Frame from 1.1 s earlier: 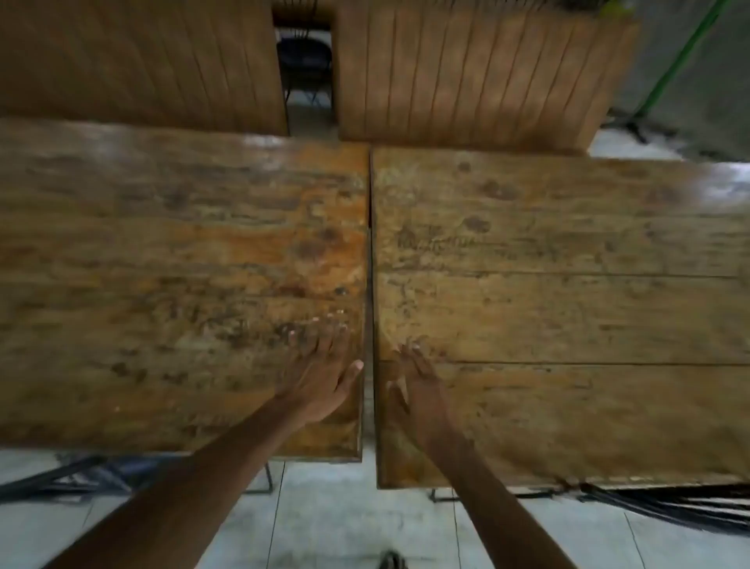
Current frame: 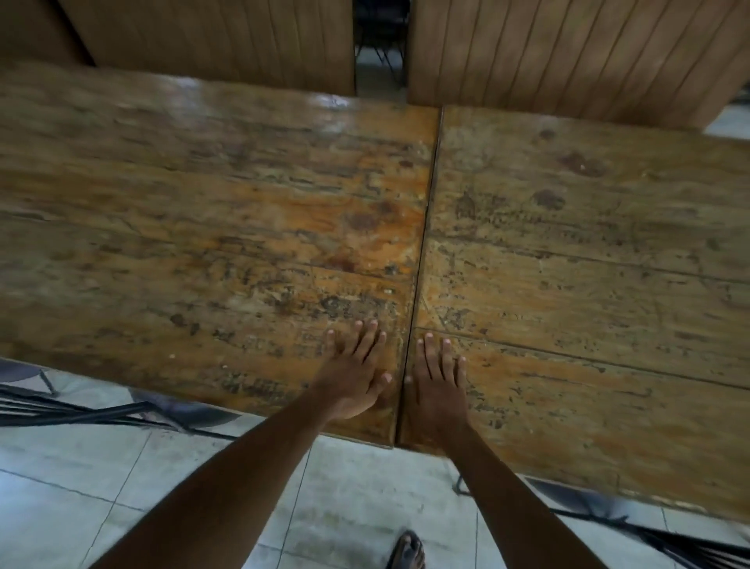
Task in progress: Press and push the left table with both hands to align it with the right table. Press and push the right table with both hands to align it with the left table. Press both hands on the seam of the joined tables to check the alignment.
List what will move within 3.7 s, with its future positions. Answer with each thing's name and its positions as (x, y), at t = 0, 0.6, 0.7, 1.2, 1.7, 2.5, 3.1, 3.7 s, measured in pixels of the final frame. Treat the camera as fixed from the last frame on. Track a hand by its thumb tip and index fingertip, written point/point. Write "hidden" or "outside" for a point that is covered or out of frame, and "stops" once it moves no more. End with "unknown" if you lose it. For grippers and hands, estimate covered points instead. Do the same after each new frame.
worn wooden table: (598, 305) (285, 246) hidden hidden hidden hidden hidden hidden
worn orange-brown wooden table: (187, 241) (187, 241) (187, 241) (187, 241) (187, 241) outside stops
left hand: (389, 372)/(381, 331) outside outside outside outside outside outside outside
right hand: (408, 374)/(420, 347) outside outside outside outside outside outside outside

